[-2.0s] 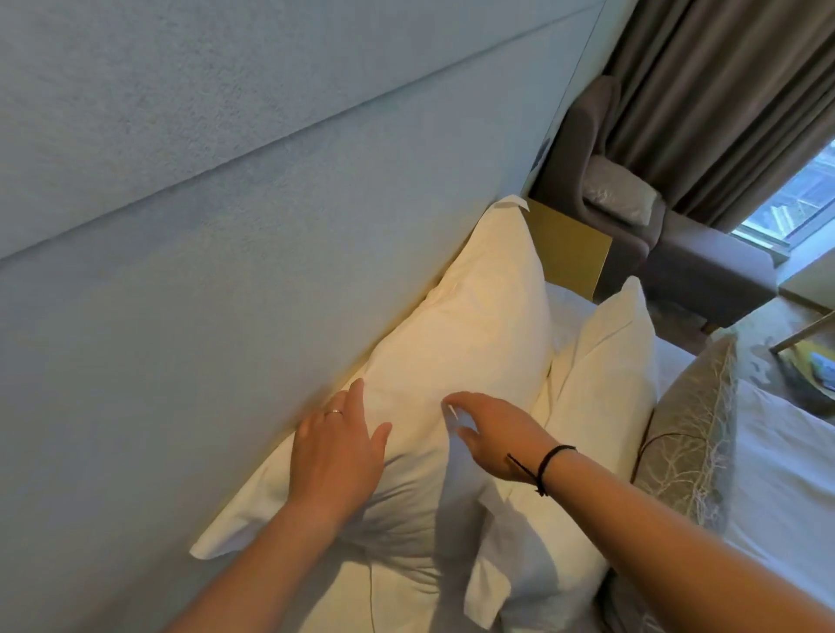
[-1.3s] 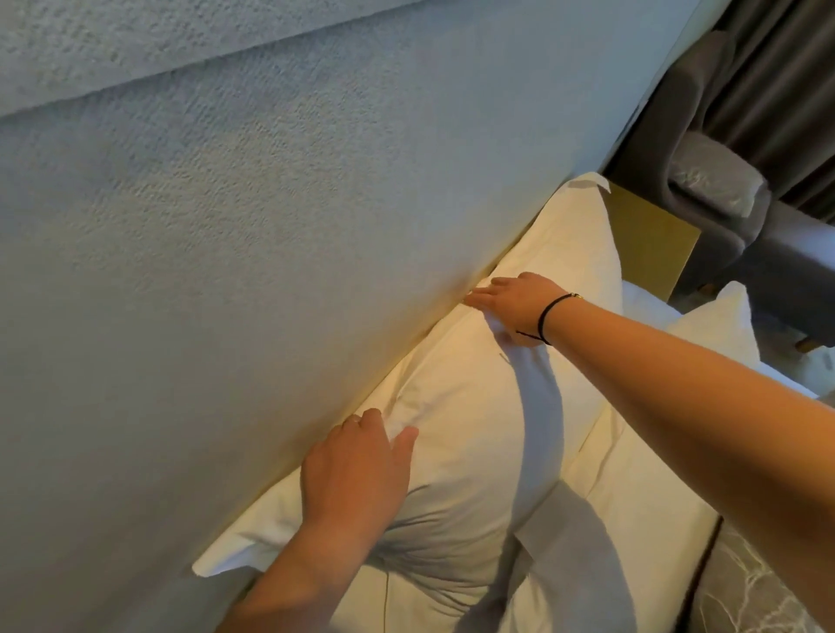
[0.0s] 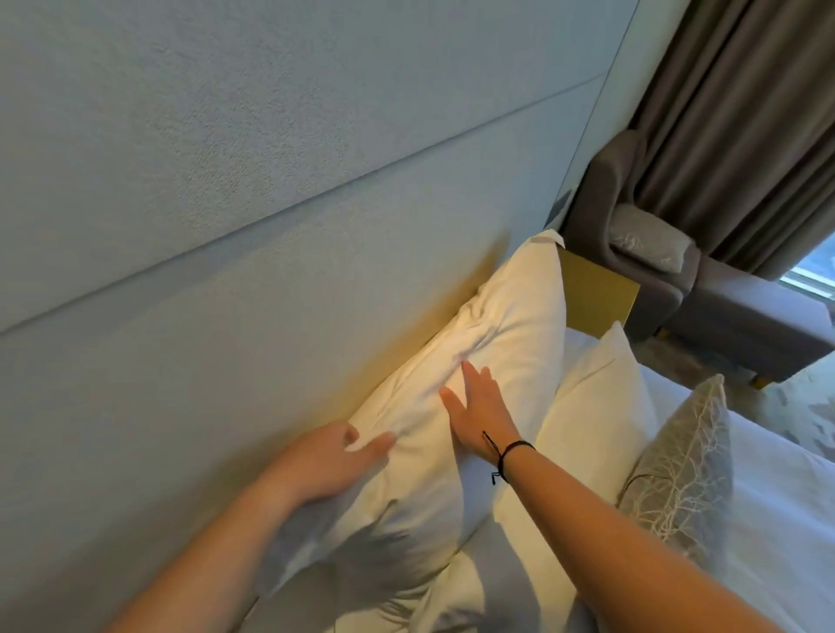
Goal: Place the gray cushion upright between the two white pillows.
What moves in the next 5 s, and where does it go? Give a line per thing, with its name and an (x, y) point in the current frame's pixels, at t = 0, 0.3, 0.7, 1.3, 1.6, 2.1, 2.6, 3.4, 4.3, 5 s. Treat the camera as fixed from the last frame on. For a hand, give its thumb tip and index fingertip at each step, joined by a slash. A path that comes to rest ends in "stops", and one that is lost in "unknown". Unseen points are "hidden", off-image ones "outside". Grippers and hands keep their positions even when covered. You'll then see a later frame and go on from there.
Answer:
large white pillow: (437, 418) (429, 423) (429, 428) (461, 389) (450, 372) (456, 367) (458, 367) (441, 392) (435, 403) (414, 413)
left hand: (391, 430)/(361, 447) (347, 411)/(327, 428) (343, 405)/(333, 400) (489, 310)/(476, 302) (484, 273)/(491, 273) (545, 261)/(546, 248) (534, 243)/(537, 205) (407, 426)/(397, 373) (207, 526)/(229, 497) (495, 569)/(468, 567)
right hand: (444, 388)/(466, 361) (420, 430)/(449, 393) (449, 444)/(481, 404) (526, 361)/(549, 355) (535, 333)/(561, 330) (533, 346)/(552, 341) (505, 372)/(547, 357) (481, 393)/(514, 386) (413, 469)/(451, 437) (523, 586)/(523, 540)

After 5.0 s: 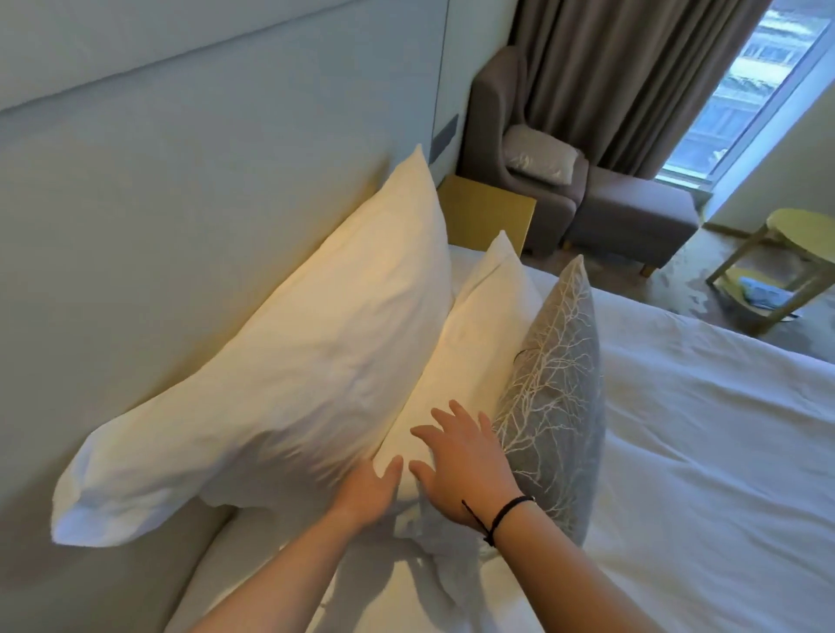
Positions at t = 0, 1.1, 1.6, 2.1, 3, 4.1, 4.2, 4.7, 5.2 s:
smaller white pillow: (457, 378) (465, 406) (447, 410) (431, 419) (447, 405) (418, 364) (419, 367) (421, 355) (421, 355)
gray branch-patterned cushion: (555, 398) (563, 415) (548, 417) (548, 409) (529, 432) (514, 435) (514, 438) (506, 445) (490, 420)
left hand: (399, 455)/(383, 464) (452, 358)/(444, 369) (429, 409)/(410, 419) (342, 482)/(315, 508) (468, 369)/(464, 354) (468, 217)/(465, 212) (463, 220)/(463, 208) (561, 370)/(555, 311) (504, 343)/(519, 333)
right hand: (412, 455)/(412, 421) (549, 436)/(599, 409) (513, 442)/(561, 408) (546, 439)/(542, 433) (574, 387)/(584, 396) (537, 377)/(569, 374) (534, 376)/(566, 374) (561, 397)/(577, 389) (535, 388)/(542, 396)

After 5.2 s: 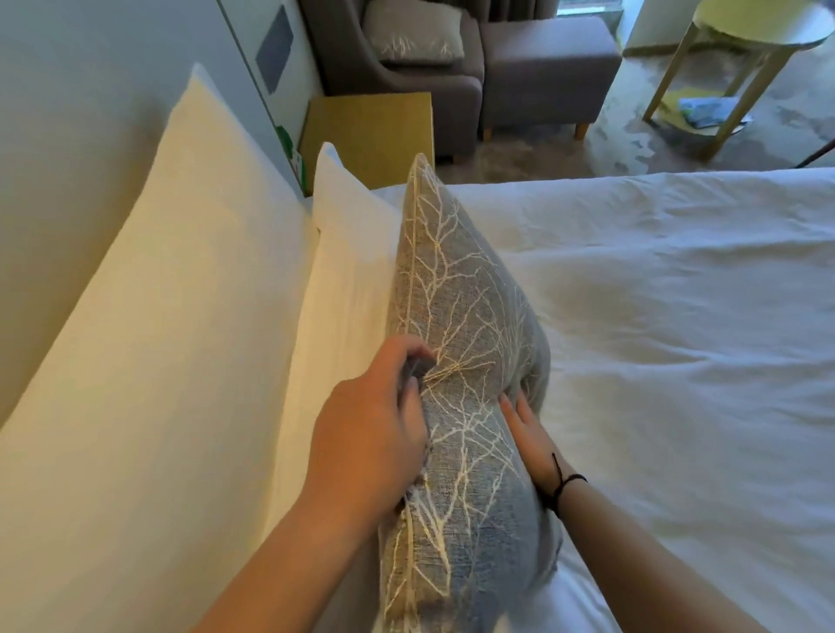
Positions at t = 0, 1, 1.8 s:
smaller white pillow: (333, 372) (355, 424) (335, 457)
gray branch-patterned cushion: (463, 405) (500, 473) (550, 497)
left hand: (420, 380)/(437, 357) outside outside
right hand: (500, 389)/(513, 375) (380, 609)/(458, 460) outside/(463, 501)

